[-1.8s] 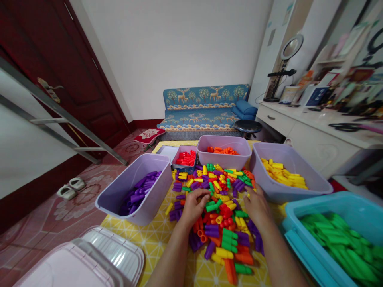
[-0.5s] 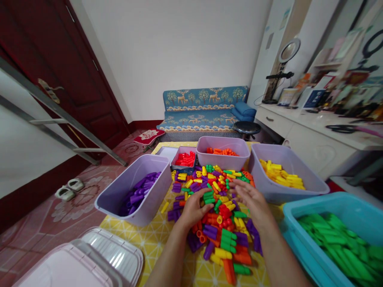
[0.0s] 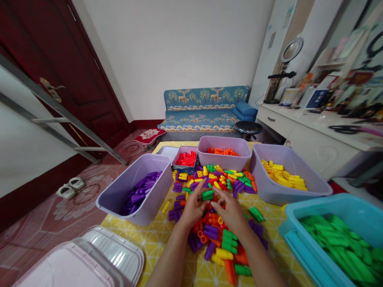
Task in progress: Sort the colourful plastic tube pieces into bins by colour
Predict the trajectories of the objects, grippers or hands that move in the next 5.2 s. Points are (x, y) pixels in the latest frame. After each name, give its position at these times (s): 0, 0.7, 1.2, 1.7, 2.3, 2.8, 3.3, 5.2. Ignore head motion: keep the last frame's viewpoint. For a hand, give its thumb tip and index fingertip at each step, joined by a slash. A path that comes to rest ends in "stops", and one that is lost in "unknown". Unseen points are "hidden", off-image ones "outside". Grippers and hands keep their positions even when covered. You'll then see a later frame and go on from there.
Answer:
green tube piece: (208, 195) (215, 196) (300, 189) hidden hidden hidden hidden hidden
yellow tube piece: hidden hidden hidden hidden (224, 197) (218, 192) (217, 195) hidden
red tube piece: hidden hidden hidden hidden hidden (215, 197) (208, 196) (206, 196)
left hand: (210, 203)/(206, 180) (217, 207)/(212, 188) (221, 218)/(221, 199) (218, 216)/(219, 201) (218, 207)/(216, 191) (220, 209)/(214, 187) (212, 199)/(212, 195) (208, 198)/(207, 186)
right hand: (214, 201)/(213, 187) (219, 198)/(216, 192) (288, 192)/(289, 192) (274, 186)/(269, 181) (222, 205)/(222, 188) (215, 202)/(217, 185) (217, 198)/(215, 193) (277, 181)/(283, 180)

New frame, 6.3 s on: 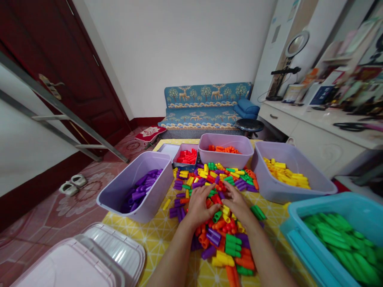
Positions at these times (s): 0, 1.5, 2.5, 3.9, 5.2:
left hand: (220, 206)/(216, 185) (214, 197)/(214, 192) (194, 163)/(191, 161) (211, 198)/(209, 185) (207, 197)/(205, 185)
right hand: (224, 199)/(223, 182) (219, 196)/(218, 191) (224, 192)/(221, 189) (218, 196)/(218, 185) (216, 197)/(214, 186)

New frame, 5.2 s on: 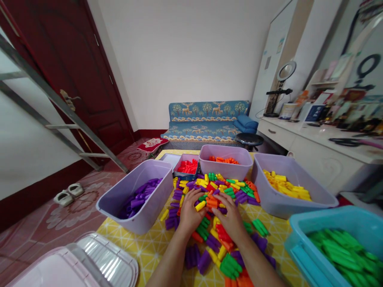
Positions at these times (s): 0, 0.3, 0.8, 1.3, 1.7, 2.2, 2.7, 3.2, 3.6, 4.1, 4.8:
orange tube piece: (212, 202) (211, 201) (215, 204) (212, 205) (216, 203) (214, 203) (227, 172) hidden hidden hidden hidden
orange tube piece: hidden hidden hidden hidden hidden hidden (212, 220) (212, 220) (210, 219) (208, 199) (192, 172)
left hand: (206, 208)/(205, 195) (206, 205)/(204, 193) (206, 202)/(207, 196) (214, 214)/(213, 201) (208, 207)/(212, 203) (212, 209)/(213, 203) (210, 208)/(213, 205) (208, 207)/(211, 203) (207, 205)/(210, 203) (208, 204)/(208, 197) (193, 172)/(192, 174)
right hand: (215, 208)/(214, 197) (216, 206)/(216, 198) (217, 208)/(216, 199) (215, 207)/(216, 203) (217, 204)/(217, 200) (216, 205)/(217, 203) (228, 173)/(230, 171) (218, 197)/(218, 194) (214, 222)/(209, 213) (214, 199)/(214, 197) (223, 195)/(222, 194)

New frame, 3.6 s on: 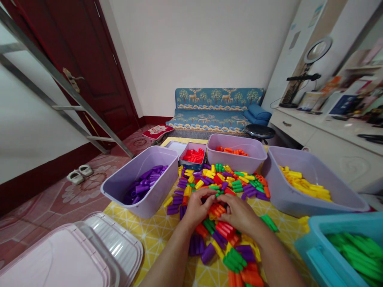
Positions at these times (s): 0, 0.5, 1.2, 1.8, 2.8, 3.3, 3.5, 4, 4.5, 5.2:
orange tube piece: (217, 210) (216, 191) (200, 161) (225, 195) hidden hidden hidden hidden hidden hidden
left hand: (214, 196)/(218, 194) (215, 195)/(216, 188) (201, 161)/(199, 163) (223, 194)/(227, 188) (203, 185)/(207, 181) (217, 202)/(218, 179) (219, 201)/(221, 180) (218, 191)/(218, 181) (216, 190)/(218, 183) (162, 162)/(162, 154)
right hand: (220, 213)/(216, 204) (223, 191)/(222, 188) (233, 187)/(230, 186) (225, 191)/(223, 185) (235, 183)/(236, 180) (224, 199)/(220, 180) (223, 199)/(219, 183) (224, 190)/(227, 193) (225, 192)/(226, 184) (223, 191)/(223, 184)

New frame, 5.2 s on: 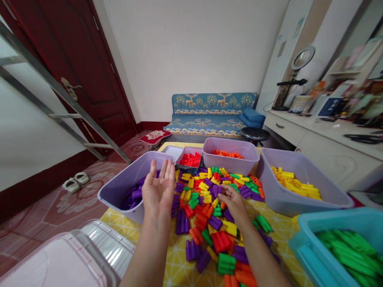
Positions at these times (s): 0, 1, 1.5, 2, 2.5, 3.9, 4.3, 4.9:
purple tube piece: hidden (208, 186) (162, 166) hidden hidden hidden hidden hidden
left hand: (158, 167)/(158, 160) (211, 189)/(207, 186) (162, 170)/(164, 162) (151, 173)/(156, 163) (206, 201)/(206, 182) (212, 191)/(211, 187) (211, 188)/(208, 193) (207, 187)/(208, 194)
right hand: (218, 194)/(219, 187) (216, 196)/(215, 189) (214, 195)/(214, 191) (215, 194)/(214, 191) (216, 200)/(214, 191) (216, 196)/(215, 192) (216, 195)/(215, 195) (272, 180)/(274, 181)

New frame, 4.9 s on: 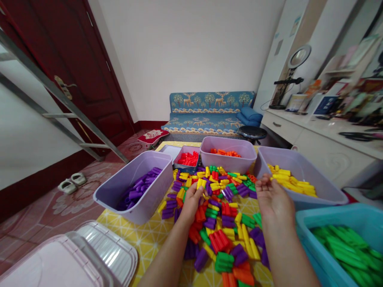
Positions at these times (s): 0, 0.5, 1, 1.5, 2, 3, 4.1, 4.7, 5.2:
yellow tube piece: (201, 184) (207, 184) (213, 190) hidden hidden hidden hidden hidden hidden
left hand: (204, 185)/(205, 192) (209, 187)/(207, 198) (214, 195)/(212, 196) (203, 184)/(207, 184) (203, 194)/(197, 180) (211, 195)/(213, 184) (210, 196)/(214, 193) (210, 197)/(207, 188) (209, 205)/(214, 185)
right hand: (269, 178)/(271, 179) (262, 175)/(262, 173) (211, 194)/(211, 191) (266, 171)/(258, 169) (223, 193)/(228, 180) (214, 194)/(214, 183) (277, 174)/(277, 178) (238, 180)/(235, 178) (219, 201)/(216, 183)

